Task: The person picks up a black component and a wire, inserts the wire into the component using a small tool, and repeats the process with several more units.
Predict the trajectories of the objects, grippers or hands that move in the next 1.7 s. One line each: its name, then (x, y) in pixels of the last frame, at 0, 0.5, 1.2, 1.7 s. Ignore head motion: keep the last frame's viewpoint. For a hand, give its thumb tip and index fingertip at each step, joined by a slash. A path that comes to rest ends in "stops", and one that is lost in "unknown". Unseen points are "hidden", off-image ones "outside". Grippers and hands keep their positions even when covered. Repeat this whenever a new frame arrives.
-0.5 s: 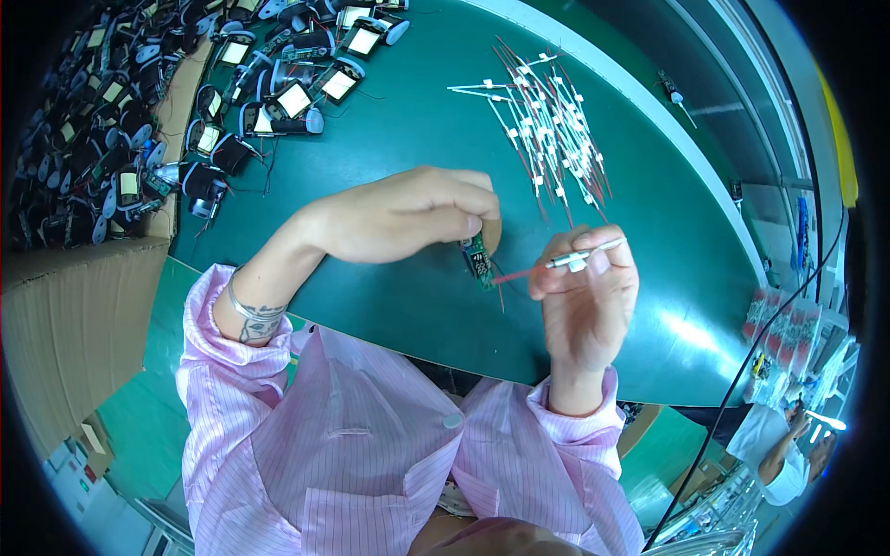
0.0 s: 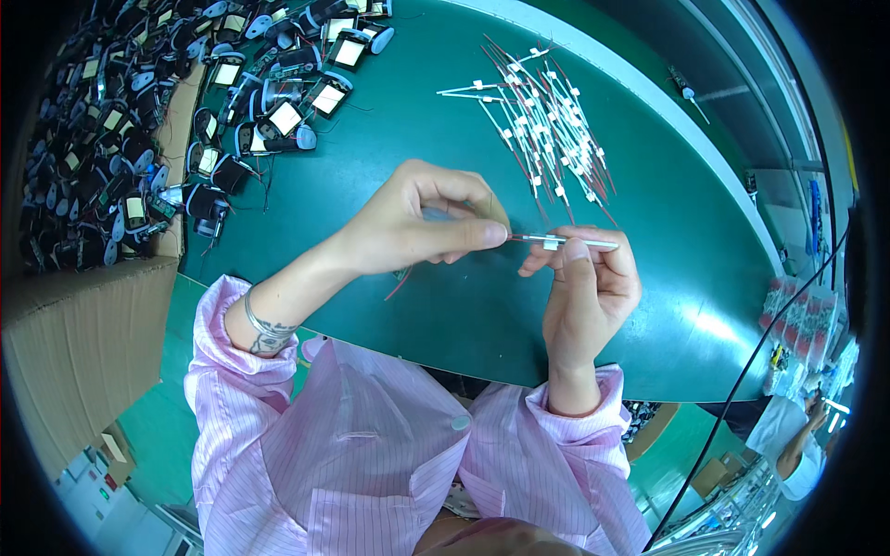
black component with gray cap and circuit board: (428, 239) (432, 231) (473, 207) (487, 218)
red and white wire with connector: (556, 242) (553, 246) (587, 234) (579, 237)
left hand: (494, 227)/(491, 239) (484, 246)/(485, 244) (473, 216)/(491, 164) (496, 250)/(521, 189)
right hand: (570, 243)/(567, 231) (509, 253)/(514, 234) (554, 228)/(556, 213) (546, 232)/(548, 218)

